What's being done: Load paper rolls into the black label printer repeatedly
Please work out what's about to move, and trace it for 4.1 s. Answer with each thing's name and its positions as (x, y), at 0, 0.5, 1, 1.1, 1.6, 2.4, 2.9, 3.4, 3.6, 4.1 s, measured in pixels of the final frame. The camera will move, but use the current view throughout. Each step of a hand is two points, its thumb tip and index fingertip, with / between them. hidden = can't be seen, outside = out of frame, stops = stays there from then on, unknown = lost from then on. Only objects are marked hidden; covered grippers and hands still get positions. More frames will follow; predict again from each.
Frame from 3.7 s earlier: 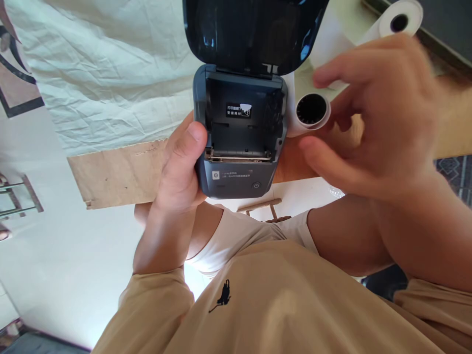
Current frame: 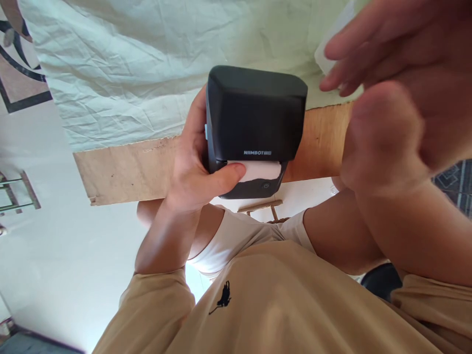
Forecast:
left hand: (232, 166)/(224, 99) (236, 148)/(240, 105) (234, 116)/(237, 100) (259, 146)/(239, 118) (217, 148)/(238, 110) (257, 147)/(239, 112) (233, 135)/(244, 101) unknown

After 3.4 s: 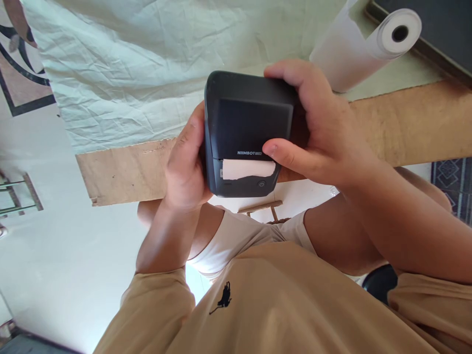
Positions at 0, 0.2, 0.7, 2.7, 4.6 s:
thin white paper roll with wide black core: hidden hidden hidden (261, 139) (316, 102)
thick white paper roll with narrow core: (377, 47) (377, 47) (377, 47) (377, 47) (385, 42)
right hand: (256, 153)/(248, 82) (257, 154)/(249, 83) (260, 150)/(249, 81) (283, 104)/(270, 111) (337, 91)/(358, 26)

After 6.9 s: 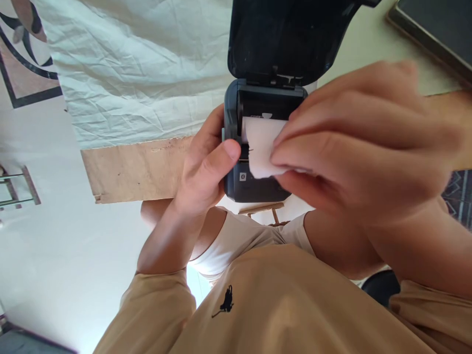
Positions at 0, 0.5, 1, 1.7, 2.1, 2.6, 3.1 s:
black label printer: (262, 135) (270, 136) (271, 139) (269, 138) stops
thick white paper roll with narrow core: (264, 141) (273, 145) hidden hidden hidden hidden hidden

